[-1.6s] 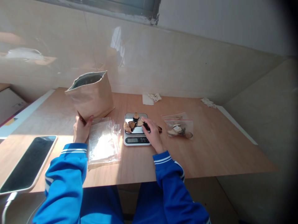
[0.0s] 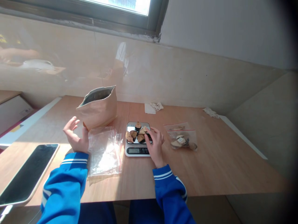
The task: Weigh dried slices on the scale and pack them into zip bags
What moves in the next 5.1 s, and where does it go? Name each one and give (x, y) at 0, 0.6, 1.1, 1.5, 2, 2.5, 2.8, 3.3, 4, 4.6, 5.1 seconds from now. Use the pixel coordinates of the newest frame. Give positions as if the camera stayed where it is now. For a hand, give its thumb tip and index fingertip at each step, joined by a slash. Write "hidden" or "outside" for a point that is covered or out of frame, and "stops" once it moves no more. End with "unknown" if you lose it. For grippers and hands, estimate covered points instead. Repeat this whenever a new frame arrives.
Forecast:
brown paper pouch: (99, 108) (99, 108) (99, 108) (99, 108) (99, 108) (100, 109) (99, 109) (102, 110) (102, 112) (111, 125) (112, 127)
dark-rimmed dried slice: (138, 126) (138, 126) (138, 126) (138, 126) (138, 126) (138, 126) (140, 122) (159, 129) stops
dark dried slice: (151, 137) (151, 137) (160, 140) (160, 139) hidden hidden hidden (160, 140) hidden hidden hidden
left hand: (89, 128)/(74, 119) (89, 129)/(73, 120) (88, 128)/(75, 120) (85, 130)/(74, 128) (98, 128)/(78, 119) (100, 129)/(88, 121) (98, 128)/(87, 122) (95, 128)/(87, 123) (100, 128)/(88, 123) (97, 134)/(93, 125) (97, 134)/(94, 125)
right hand: (148, 136)/(146, 130) (152, 140)/(152, 134) (161, 142)/(161, 138) (165, 142)/(162, 136) (148, 133)/(143, 128) (144, 128)/(142, 123) (139, 123)/(138, 118) (161, 131)/(159, 125) (139, 126)/(134, 124) (127, 134)/(117, 132) (119, 131)/(113, 133)

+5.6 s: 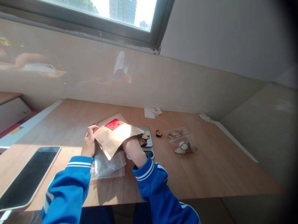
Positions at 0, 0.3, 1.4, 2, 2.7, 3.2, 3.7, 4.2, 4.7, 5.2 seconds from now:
brown paper pouch: (115, 133) (114, 131) (114, 135) (108, 118) (106, 113) stops
clear zip bag: (109, 164) (109, 164) (109, 164) (109, 164) (109, 164) (113, 154) (126, 149) (128, 151) (129, 150) (122, 132)
left hand: (99, 136)/(97, 128) (98, 136)/(96, 128) (99, 135)/(97, 128) (96, 132)/(90, 126) (93, 132)/(88, 128) (119, 158)/(114, 144) (124, 162)/(122, 142) (124, 164)/(128, 148) (119, 165)/(125, 150) (105, 141)/(104, 127)

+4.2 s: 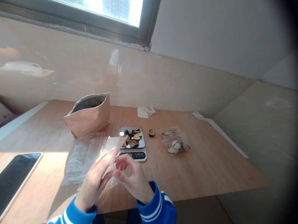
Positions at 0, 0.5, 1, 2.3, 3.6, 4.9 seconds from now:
clear zip bag: (109, 158) (109, 157) (100, 138) (106, 140) hidden (108, 141)
bunch of dried slices: (131, 138) (131, 138) (131, 138) (130, 137) (113, 130) (134, 135)
left hand: (112, 170)/(115, 153) (105, 171)/(111, 155) (88, 146)/(89, 131) (95, 146)/(99, 136) unknown
right hand: (114, 170)/(113, 166) (115, 166)/(118, 171) (141, 147)/(137, 144) (122, 146)/(121, 138) (121, 127)/(120, 125) (129, 134)/(129, 129)

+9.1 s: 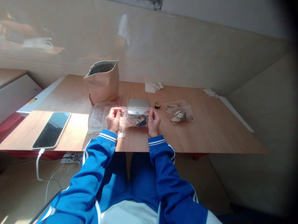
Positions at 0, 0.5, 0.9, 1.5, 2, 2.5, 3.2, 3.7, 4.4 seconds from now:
left hand: (121, 109)/(120, 110) (125, 112)/(123, 111) (122, 111)/(121, 110) (125, 111)/(124, 111) (126, 112)/(125, 110) (125, 112)/(125, 111) (127, 114)/(126, 113) (129, 117)/(128, 116) (132, 117)/(131, 117)
right hand: (151, 110)/(147, 111) (148, 111)/(147, 112) (147, 111)/(146, 110) (149, 110)/(145, 111) (147, 111)/(144, 111) (144, 112)/(142, 111) (140, 113)/(138, 114) (136, 117)/(136, 118) (134, 116)/(133, 116)

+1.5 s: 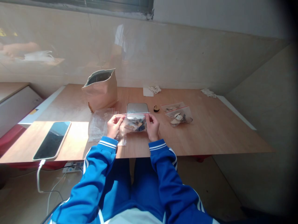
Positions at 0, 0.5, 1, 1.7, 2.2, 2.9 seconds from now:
left hand: (124, 118)/(124, 117) (125, 119)/(125, 117) (124, 119)/(124, 118) (126, 120)/(125, 119) (129, 123)/(128, 122) (131, 123)/(130, 123)
right hand: (148, 115)/(144, 116) (146, 116)/(144, 116) (143, 117)/(141, 117) (139, 119)/(138, 119) (135, 123)/(136, 124) (133, 122)/(132, 122)

